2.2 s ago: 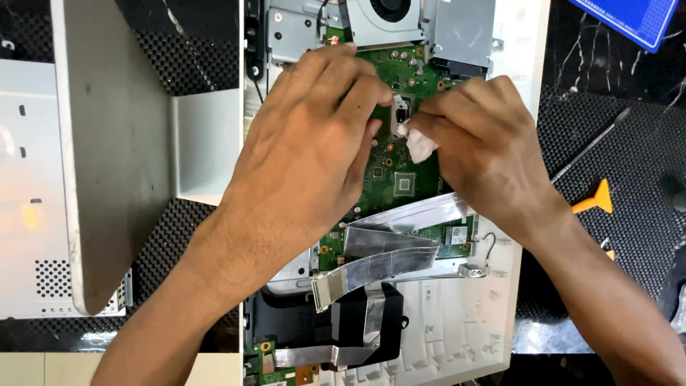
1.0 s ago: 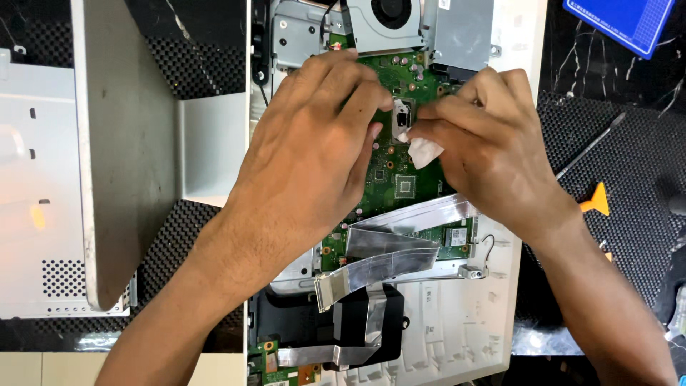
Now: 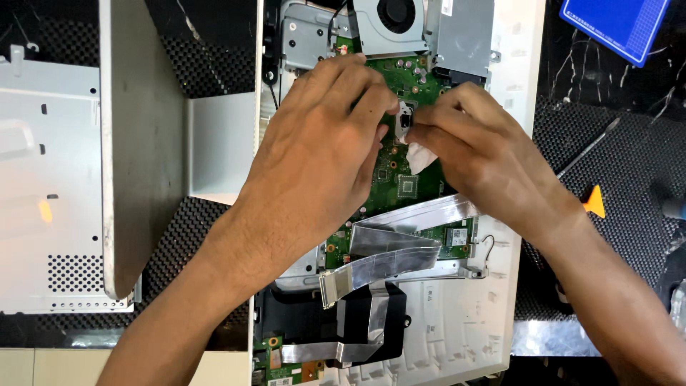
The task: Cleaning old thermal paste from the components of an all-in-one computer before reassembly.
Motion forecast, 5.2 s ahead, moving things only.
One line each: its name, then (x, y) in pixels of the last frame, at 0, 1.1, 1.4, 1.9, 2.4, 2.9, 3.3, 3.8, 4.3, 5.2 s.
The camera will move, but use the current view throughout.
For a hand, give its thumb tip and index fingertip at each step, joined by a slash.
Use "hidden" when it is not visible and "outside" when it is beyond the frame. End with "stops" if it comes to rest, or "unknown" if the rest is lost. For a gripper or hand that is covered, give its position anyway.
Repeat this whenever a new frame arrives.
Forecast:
crumpled white tissue: (419, 157) (415, 152) (414, 152) (414, 144) (421, 151) (465, 120) (418, 123) (423, 135) (406, 110) (402, 114)
right hand: (437, 126)/(409, 127) (418, 113)/(410, 125) (422, 106)/(409, 125) (422, 105)/(408, 122) (430, 114)/(417, 130) (476, 119)/(445, 100) (440, 116)/(419, 91) (407, 173)/(416, 96) (415, 112)/(411, 98) (420, 103)/(411, 112)

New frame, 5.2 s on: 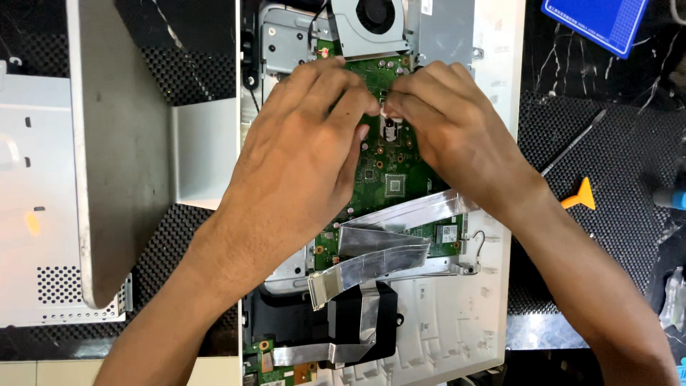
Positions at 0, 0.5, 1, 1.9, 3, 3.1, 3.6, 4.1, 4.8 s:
crumpled white tissue: (384, 114) (453, 167) (651, 344) outside outside outside outside outside (588, 238)
left hand: (355, 122)/(371, 111) (390, 152)/(407, 137) (623, 346)/(646, 331) outside outside outside outside outside (619, 232)/(610, 210)
right hand: (401, 103)/(393, 111) (432, 156)/(439, 153) (656, 308)/(678, 312) outside outside outside outside outside outside

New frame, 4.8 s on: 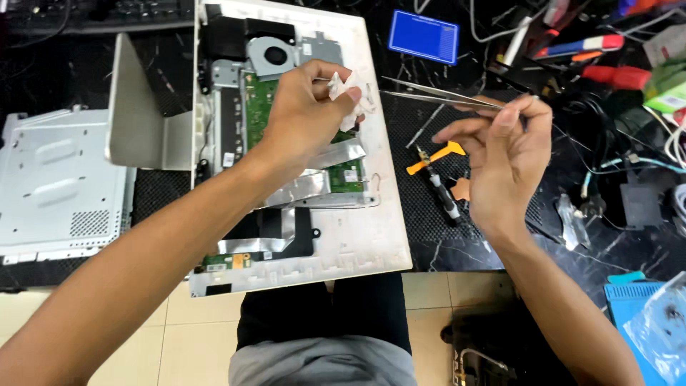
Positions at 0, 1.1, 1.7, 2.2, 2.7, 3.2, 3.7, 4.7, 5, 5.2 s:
crumpled white tissue: (349, 99) (286, 84) (287, 77) (292, 81) (304, 71) (298, 58) (311, 78) (297, 81) (293, 84) (287, 80)
metal tweezers: (450, 98) (314, 101) (311, 86) (323, 89) (350, 97) (339, 75) hidden hidden hidden hidden
left hand: (355, 88)/(349, 80) (299, 81)/(294, 72) (280, 70)/(280, 67) (290, 80)/(281, 66) (299, 83)/(290, 68) (285, 61)/(274, 55) (305, 90)/(307, 81) (287, 92)/(295, 75) (292, 92)/(291, 65) (281, 83)/(282, 65)
right hand: (507, 109)/(504, 116) (320, 107)/(320, 97) (319, 87)/(315, 91) (309, 88)/(309, 64) (321, 79)/(313, 73) (315, 77)/(312, 59) (321, 83)/(317, 71) (306, 82)/(303, 71) (302, 88)/(300, 79) (291, 109)/(296, 82)

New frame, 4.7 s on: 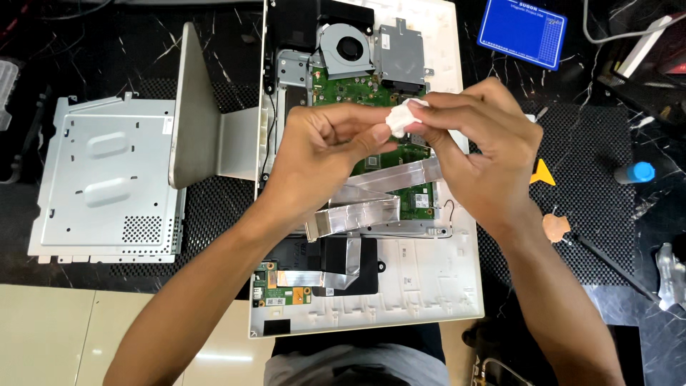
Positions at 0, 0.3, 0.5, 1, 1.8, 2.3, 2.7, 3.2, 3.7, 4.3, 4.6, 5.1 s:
crumpled white tissue: (403, 117) (398, 121) (393, 117) (381, 109) (370, 119) (366, 122) (366, 122) (368, 122) (369, 123) (389, 128) (382, 122) (358, 119)
metal tweezers: hidden hidden hidden hidden (411, 98) (413, 97) (413, 96) (412, 97) (414, 98) (402, 105) (396, 109) (384, 116)
left hand: (390, 131)/(401, 109) (400, 135)/(404, 101) (388, 124)/(393, 101) (379, 110)/(381, 96) (323, 119)/(337, 91) (305, 128)/(326, 97) (304, 137)/(331, 99) (305, 132)/(328, 99) (310, 128)/(331, 98) (348, 123)/(339, 91) (359, 120)/(349, 99) (340, 109)/(337, 90)
right hand: (411, 116)/(415, 107) (404, 123)/(404, 111) (390, 151)/(400, 115) (382, 111)/(396, 91) (378, 111)/(371, 113) (377, 105)/(369, 117) (373, 107)/(367, 117) (379, 104)/(368, 116) (373, 112)/(370, 116) (384, 122)/(390, 115) (392, 135)/(393, 126) (378, 152)/(376, 107)

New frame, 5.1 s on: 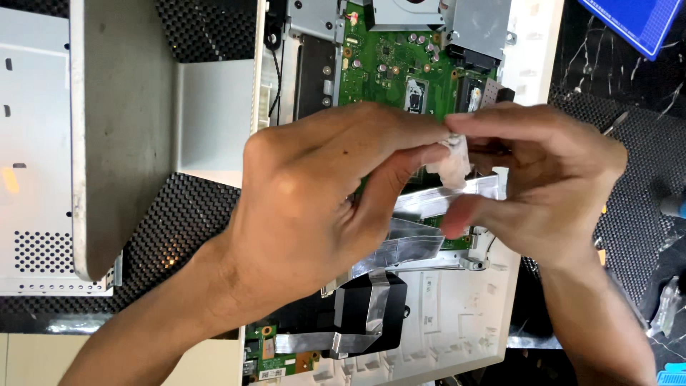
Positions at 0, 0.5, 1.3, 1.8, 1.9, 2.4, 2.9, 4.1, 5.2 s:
crumpled white tissue: (452, 162) (469, 166) (476, 151) (463, 128) (470, 128) (468, 118) (449, 101) (436, 177) (412, 170)
metal tweezers: (488, 153) hidden hidden hidden hidden hidden hidden (548, 153) hidden
left hand: (431, 147)/(449, 125) (443, 153)/(449, 133) (437, 143)/(462, 119) (425, 123)/(438, 100) (426, 132)/(443, 131) (450, 139)/(470, 118) (411, 115)/(388, 116) (460, 176)/(490, 138) (420, 141)/(434, 122)
right hand: (469, 220)/(467, 125) (498, 136)/(479, 137) (467, 147)/(499, 122) (477, 117)/(503, 120) (469, 124)/(492, 132) (473, 127)/(503, 126) (515, 109)/(543, 88) (474, 138)/(486, 117) (428, 155)/(438, 148)

